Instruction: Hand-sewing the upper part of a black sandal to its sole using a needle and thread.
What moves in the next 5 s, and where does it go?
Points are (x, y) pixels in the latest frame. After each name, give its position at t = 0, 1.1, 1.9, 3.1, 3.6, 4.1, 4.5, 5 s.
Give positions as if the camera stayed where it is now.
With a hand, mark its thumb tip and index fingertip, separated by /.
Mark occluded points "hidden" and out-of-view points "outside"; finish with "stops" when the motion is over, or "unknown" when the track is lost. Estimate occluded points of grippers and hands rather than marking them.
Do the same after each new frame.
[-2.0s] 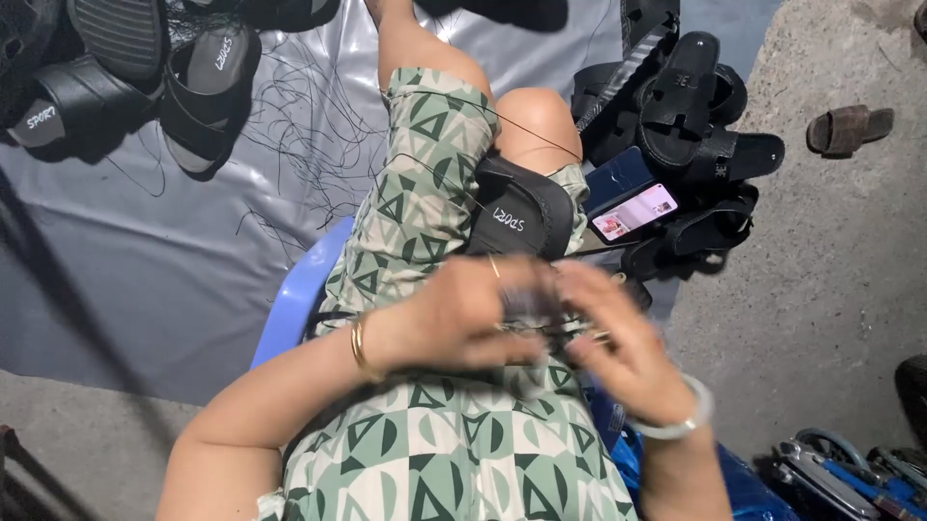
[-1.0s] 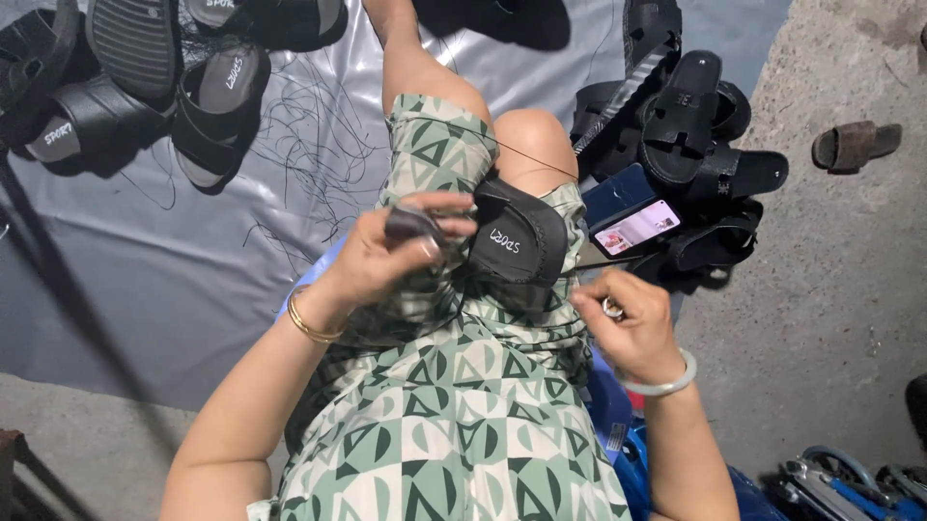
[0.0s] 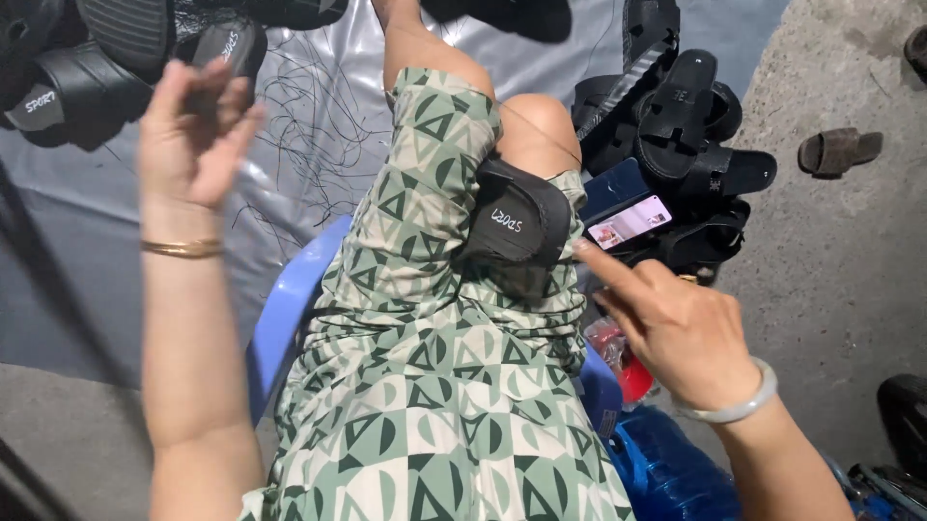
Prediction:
black SPORT sandal: (517, 216) (527, 216) (532, 202) (520, 219) stops
wooden-handled sewing awl: (597, 269) (561, 251) (561, 252) (648, 307) (577, 319) (639, 284) (684, 260) (605, 275)
black sewing thread: hidden (490, 130) (494, 122) (489, 124) (485, 122) (451, 218) (591, 246) (550, 257)
left hand: (206, 76)/(216, 92) (532, 273)/(540, 197) (525, 255)/(530, 233) (433, 130)/(393, 121) (562, 334)/(514, 323) (430, 210)/(427, 206) (437, 152)/(443, 179) (412, 110)/(419, 131)
right hand: (604, 295)/(586, 249) (579, 270)/(544, 234) (572, 277)/(555, 238) (616, 316)/(618, 302) (563, 282)/(537, 266) (885, 272)/(888, 269) (640, 250)/(637, 253) (572, 264)/(568, 268)

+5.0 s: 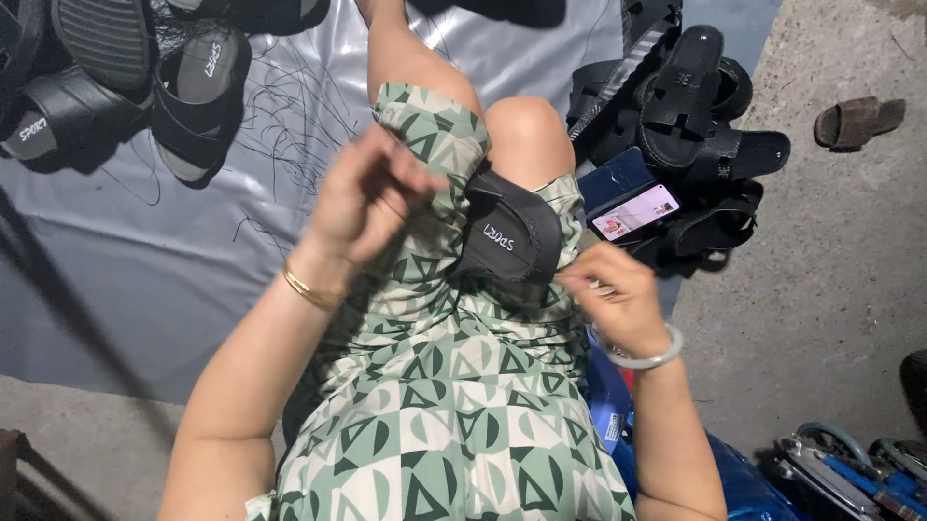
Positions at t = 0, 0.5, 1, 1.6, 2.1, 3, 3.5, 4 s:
black SPORT sandal: (511, 232) (511, 232) (518, 209) (500, 222) (500, 222) (507, 220) (501, 222) (514, 227)
wooden-handled sewing awl: (600, 289) (641, 275) (582, 295) (604, 322) (544, 294) (543, 271) (537, 291) (543, 287)
black sewing thread: (539, 278) (589, 264) hidden hidden (429, 247) (368, 238) (391, 277) (497, 286)
left hand: (383, 136)/(393, 157) (349, 114)/(302, 95) (507, 266)/(542, 232) (328, 210)/(312, 198) (440, 250)/(422, 202) (509, 300)/(527, 228) (488, 380)/(486, 357) (492, 304)/(500, 265)
right hand: (564, 279)/(561, 281) (664, 216)/(645, 203) (553, 288)/(563, 240) (589, 331)/(584, 307) (566, 322)/(541, 284) (553, 310)/(533, 263) (539, 308)/(531, 270) (559, 315)/(542, 278)

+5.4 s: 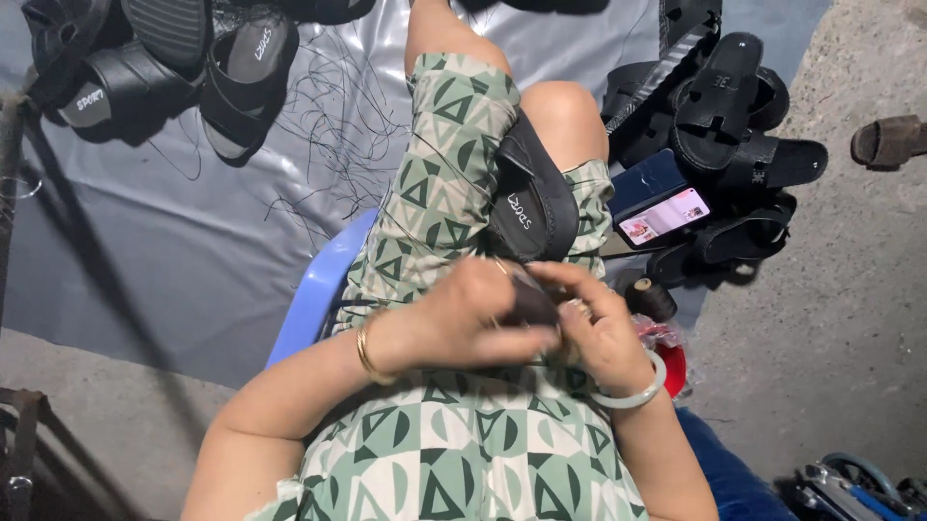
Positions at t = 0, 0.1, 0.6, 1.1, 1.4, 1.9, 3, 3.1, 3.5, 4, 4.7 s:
wooden-handled sewing awl: (579, 310) (576, 336) (876, 279) (600, 313) (682, 279) (575, 260) (582, 253) (578, 255) (567, 251) (590, 253) (645, 288)
black sewing thread: (384, 300) (383, 297) (732, 296) (578, 263) (593, 243) (372, 308) (408, 200) (408, 200) (493, 246) (412, 229) (573, 291)
left hand: (560, 345)/(517, 334) (566, 388)/(532, 376) (451, 221)/(456, 228) (394, 36)/(393, 62) (540, 231)/(547, 169) (253, 128)/(239, 105) (545, 266)/(497, 243) (543, 269)/(544, 203) (499, 334)/(505, 330) (527, 259)/(537, 203) (450, 170)/(421, 165)
right hand: (564, 301)/(535, 269) (556, 349)/(516, 288) (870, 276)/(871, 251) (625, 260)/(640, 297) (661, 254)/(649, 277) (604, 288)/(576, 247) (589, 274)/(577, 243) (583, 271)/(574, 242) (583, 273)/(561, 233) (623, 284)/(573, 236) (591, 307)/(627, 267)

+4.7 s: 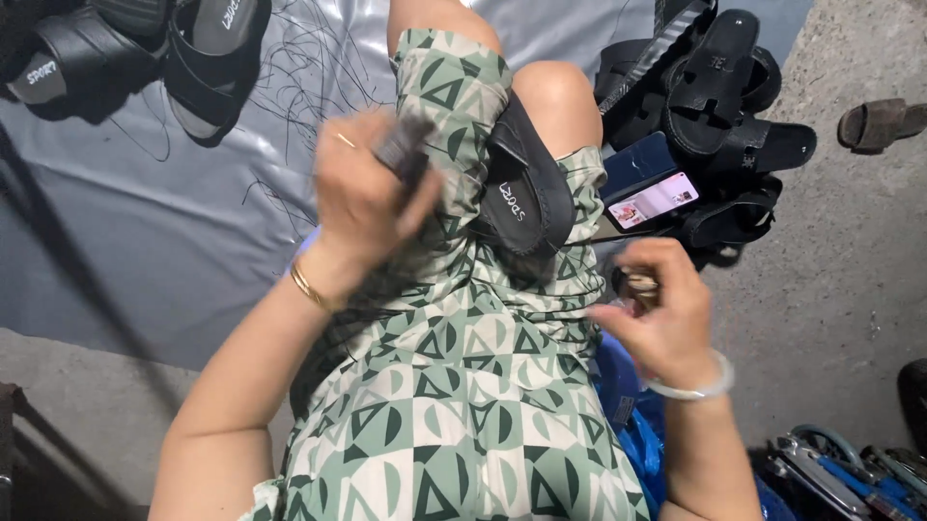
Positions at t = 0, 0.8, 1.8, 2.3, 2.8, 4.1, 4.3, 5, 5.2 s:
black SPORT sandal: (524, 181) (524, 181) (524, 181) (524, 181) (524, 181) (511, 197) (527, 199) (530, 183) (532, 181)
wooden-handled sewing awl: (639, 285) (588, 300) (610, 270) (662, 261) (582, 245) (543, 280) (564, 267) (550, 259) (584, 267)
black sewing thread: (565, 287) (454, 165) (583, 228) (578, 239) (392, 306) (386, 243) (407, 214) (414, 214) (421, 209)
left hand: (439, 161)/(408, 155) (575, 280)/(576, 278) (421, 114)/(433, 140) (415, 68)/(411, 69) (186, 99)/(166, 80) (301, 162)/(290, 156) (300, 161)/(283, 141) (518, 280)/(527, 219) (532, 284)/(536, 239)
right hand: (584, 303)/(621, 263) (607, 255)/(592, 261) (596, 257)/(594, 233) (657, 242)/(646, 259) (616, 264)/(579, 232) (540, 303)/(537, 258) (556, 295)/(554, 249) (570, 278)/(550, 250) (616, 296)/(571, 249)

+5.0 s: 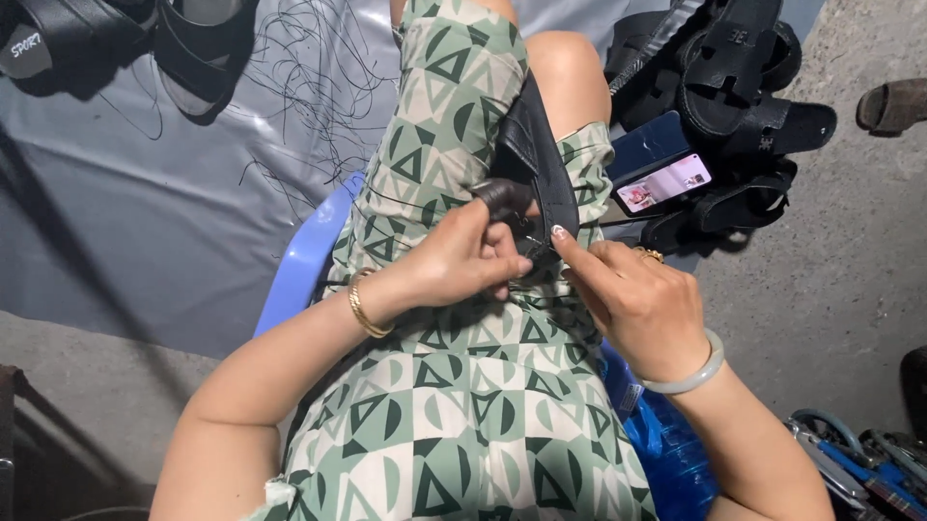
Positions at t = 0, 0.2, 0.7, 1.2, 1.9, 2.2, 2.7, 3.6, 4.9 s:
black SPORT sandal: (537, 166) (541, 164) (535, 177) (538, 164) (535, 175) (535, 175) (535, 175) (552, 172) (578, 114)
wooden-handled sewing awl: (558, 249) (595, 257) (645, 327) (637, 267) (607, 293) (578, 324) (618, 311) (718, 277) hidden
black sewing thread: (413, 200) (421, 194) (569, 292) (416, 163) (434, 170) (374, 285) (646, 223) (617, 244) hidden
left hand: (524, 271)/(534, 205) (539, 277)/(544, 229) (483, 179)/(520, 164) (583, 224)/(572, 199) (496, 235)/(469, 232) (547, 321)/(542, 314) (448, 220)/(450, 211) (560, 261)/(558, 225) (571, 257)/(540, 214)
right hand: (579, 269)/(558, 240) (628, 289)/(581, 238) (643, 337)/(618, 326) (607, 242)/(605, 255) (632, 254)/(623, 274) (566, 324)/(536, 288) unknown

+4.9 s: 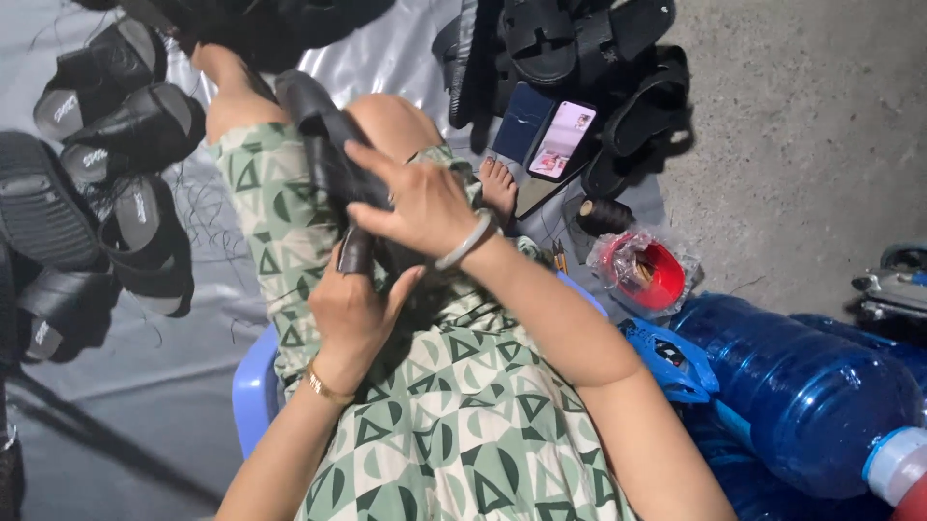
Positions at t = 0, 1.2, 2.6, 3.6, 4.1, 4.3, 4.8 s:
black SPORT sandal: (340, 166) (342, 187) stops
wooden-handled sewing awl: hidden (418, 275) (401, 273) (489, 280) (418, 332) (577, 223) (479, 271)
black sewing thread: hidden (260, 311) (251, 319) (413, 299) (262, 392) (435, 269) (325, 273)
left hand: (421, 274)/(371, 255) (392, 284)/(344, 236) (355, 287)/(354, 269) (238, 251)/(218, 258) (405, 383)/(374, 387) (340, 310)/(332, 297) (275, 291)/(290, 290)
right hand: (361, 216)/(347, 151) (438, 291)/(403, 271) (422, 282)/(386, 258) (456, 307)/(469, 271) (396, 324)/(378, 311) (546, 230)/(543, 199) (459, 266)/(445, 247)

